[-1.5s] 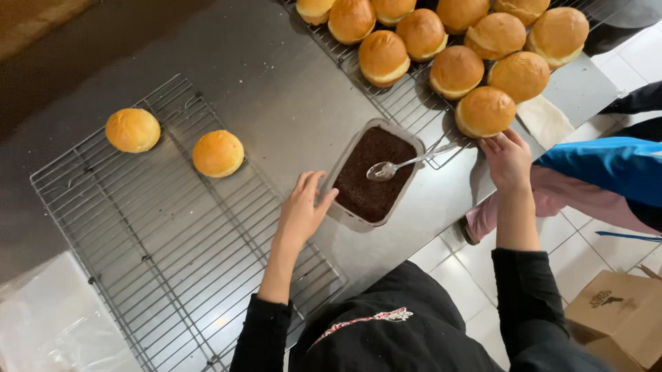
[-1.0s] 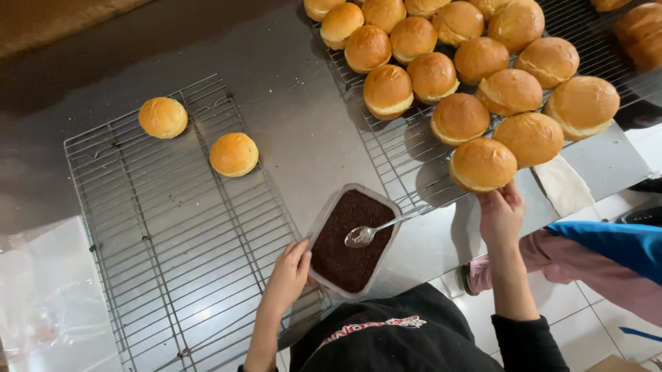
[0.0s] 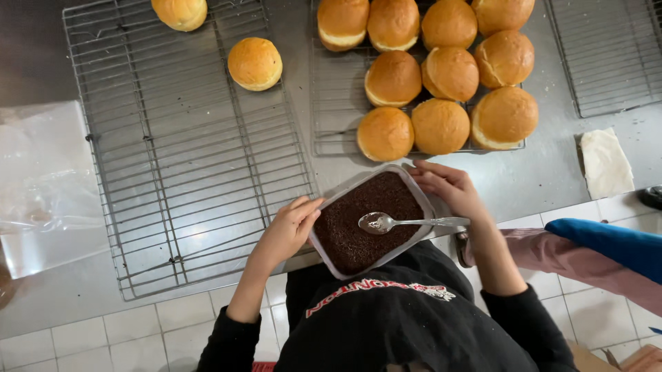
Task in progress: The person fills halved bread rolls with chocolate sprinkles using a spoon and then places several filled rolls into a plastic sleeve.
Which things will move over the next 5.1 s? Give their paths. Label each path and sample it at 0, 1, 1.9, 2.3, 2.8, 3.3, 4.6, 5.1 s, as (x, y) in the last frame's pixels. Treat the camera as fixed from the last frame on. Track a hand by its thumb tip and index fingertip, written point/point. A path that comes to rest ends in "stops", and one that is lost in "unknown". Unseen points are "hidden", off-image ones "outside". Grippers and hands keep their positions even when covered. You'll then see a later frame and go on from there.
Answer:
metal spoon: (409, 222) (443, 221) (431, 224) (399, 219) (399, 208) (454, 188) (412, 205) (412, 205)
round golden bread roll: (385, 134) (386, 139) (361, 138) stops
golden bread roll: (440, 126) (440, 126) (448, 136) (433, 127) (331, 145) (348, 154) (361, 201) (345, 201)
left hand: (318, 218)/(326, 205) (391, 142)/(368, 129) (459, 155)/(439, 127) (406, 106)/(418, 109) (302, 163)/(316, 129) (323, 168)/(327, 135) (349, 220)/(345, 179) (318, 216)/(326, 177)
right hand: (428, 179)/(418, 168) (458, 253)/(470, 241) (449, 243)/(442, 236) (412, 227)/(403, 224) (423, 207)/(413, 208) (501, 192)/(484, 187) (416, 181)/(419, 154) (261, 56)/(241, 57)

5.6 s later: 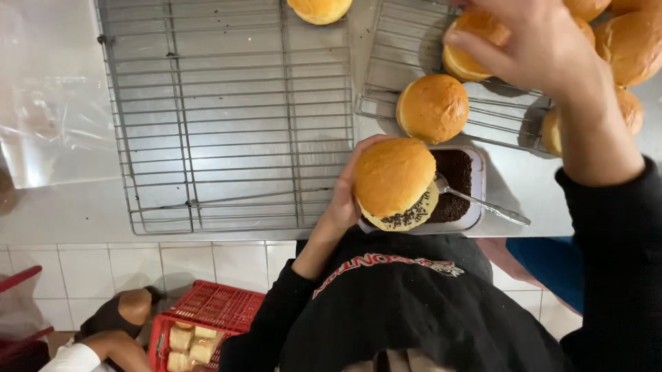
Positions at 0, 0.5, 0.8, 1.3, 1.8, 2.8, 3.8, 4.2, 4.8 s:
metal spoon: (476, 202) (476, 202) (476, 202) (465, 200) (428, 220) (461, 191) (451, 195) stops
golden bread roll: (395, 182) (291, 72) (282, 68) stops
large golden bread roll: (621, 116) (621, 116) (598, 138) (398, 140) (398, 157) (405, 157) (373, 181) (225, 155) (183, 114)
left hand: (344, 190)/(389, 149) (276, 68)/(273, 52) (355, 112)/(337, 68) (391, 174)/(373, 119) (372, 178)/(373, 129) (363, 161)/(398, 136) (313, 137)/(373, 130) (186, 160)/(195, 123) outside
right hand: (482, 47)/(479, 14) (640, 142)/(644, 124) (595, 153)/(636, 148) (496, 222)/(493, 210) (454, 229)/(444, 223) (517, 212)/(501, 209) (391, 224)/(370, 189) (252, 190)/(223, 147) (178, 175)/(172, 135)

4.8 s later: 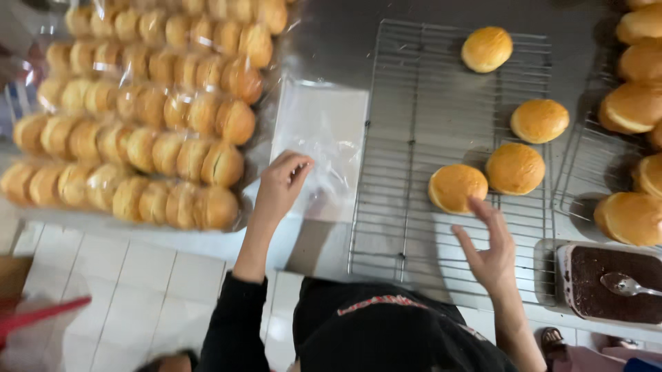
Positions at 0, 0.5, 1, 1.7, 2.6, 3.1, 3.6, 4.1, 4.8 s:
golden bread roll: (515, 168) (515, 168) (515, 168) (515, 168) (515, 168) (515, 168) (515, 168) (515, 151) (449, 142)
clear plastic sleeve: (321, 150) (331, 187) (353, 192) (338, 151) (351, 149) (382, 234) (227, 239) (203, 191) (318, 151)
left hand: (312, 176)/(314, 173) (316, 202)/(272, 167) (274, 229)/(281, 230) (342, 208)/(339, 195) (408, 201)/(415, 194) (334, 236)/(294, 157) (119, 248)/(133, 206) (82, 232)/(95, 196) (45, 216)/(105, 159)
right hand: (449, 234)/(468, 204) (416, 238)/(410, 208) (470, 218)/(477, 192) (384, 205)/(374, 195) (353, 194)/(336, 175) (326, 248)/(317, 234) (451, 237)/(454, 212) (518, 180)/(532, 140) (437, 202)/(471, 136)

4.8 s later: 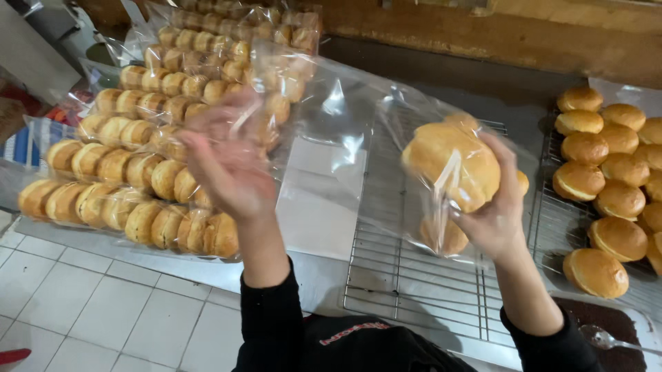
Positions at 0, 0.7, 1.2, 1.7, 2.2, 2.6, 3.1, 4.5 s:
small golden bread roll: (462, 124) (462, 124) (462, 124) (462, 124) (462, 124) (463, 126) (507, 133) (350, 146)
golden bread roll: (452, 165) (420, 100) (403, 148) (360, 136) (285, 143) (284, 130) (293, 121) (360, 177)
clear plastic sleeve: (367, 145) (482, 118) (479, 186) (408, 175) (319, 170) (309, 146) (333, 134) (363, 169)
left hand: (192, 148)/(238, 121) (410, 147)/(395, 93) (358, 119)/(373, 95) (320, 139)/(358, 126) (262, 148)/(274, 137) (269, 127)/(272, 124) (270, 130)/(282, 116) (328, 165)/(352, 155)
right hand: (442, 208)/(469, 157) (396, 147)/(448, 84) (403, 195)/(434, 112) (362, 148)/(365, 119) (402, 188)/(394, 169) (452, 146)/(462, 123) (499, 148)/(531, 126) (371, 208)/(383, 170)

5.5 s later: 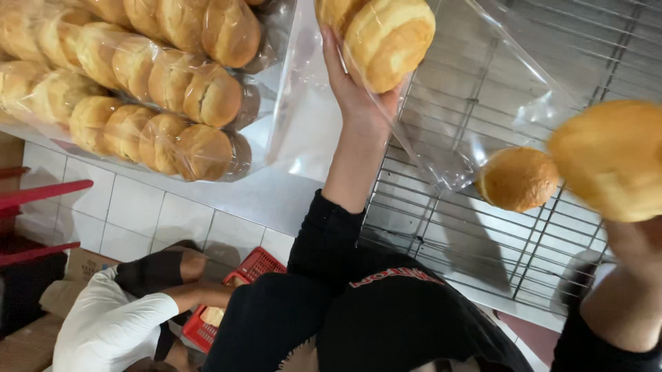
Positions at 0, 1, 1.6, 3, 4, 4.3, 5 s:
wire cooling rack: (517, 155) (517, 155) (517, 155) (517, 155) (517, 155) (517, 155) (484, 110)
small golden bread roll: (341, 12) outside outside (355, 54) outside outside outside
golden bread roll: (612, 160) (366, 29) (336, 29) (373, 99) outside outside outside
golden bread roll: (389, 41) (405, 91) (385, 82) (391, 146) outside outside outside
large golden bread roll: (518, 179) (518, 179) (572, 181) (427, 189) outside outside outside
clear plastic sleeve: (424, 72) (443, 34) (438, 21) (429, 111) outside outside outside
left hand: (326, 31)/(359, 10) (307, 66)/(364, 17) (286, 72)/(342, 17) (340, 102)/(395, 115) outside outside (356, 174)/(356, 153)
right hand: (562, 198)/(624, 159) (491, 220)/(531, 209) (559, 225)/(616, 179) unknown

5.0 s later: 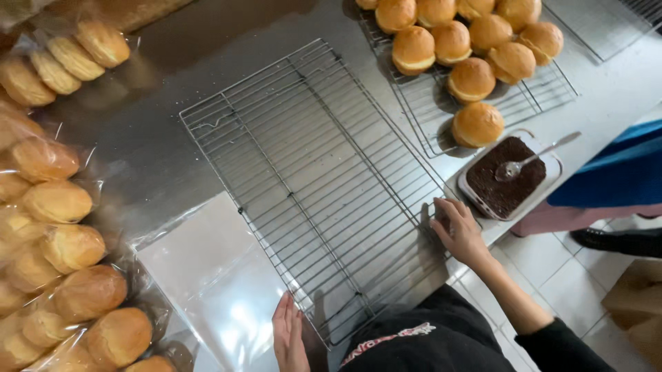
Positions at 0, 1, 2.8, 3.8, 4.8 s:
plastic tub of chocolate sprinkles: (508, 177) (508, 177) (508, 177) (508, 177) (456, 242)
metal spoon: (536, 157) (536, 157) (536, 157) (536, 157) (483, 216)
wire rack with bread rolls: (460, 57) (460, 57) (460, 57) (472, 35) (349, 154)
wire cooling rack: (321, 191) (316, 176) hidden hidden hidden
round golden bread roll: (477, 124) (477, 124) (477, 124) (477, 124) (385, 250)
left hand: (294, 317)/(283, 300) (285, 308)/(267, 289) (314, 253)/(318, 235) (438, 125)/(426, 107) (344, 255)/(312, 250)
right hand: (435, 228)/(439, 205) (463, 246)/(456, 244) unknown

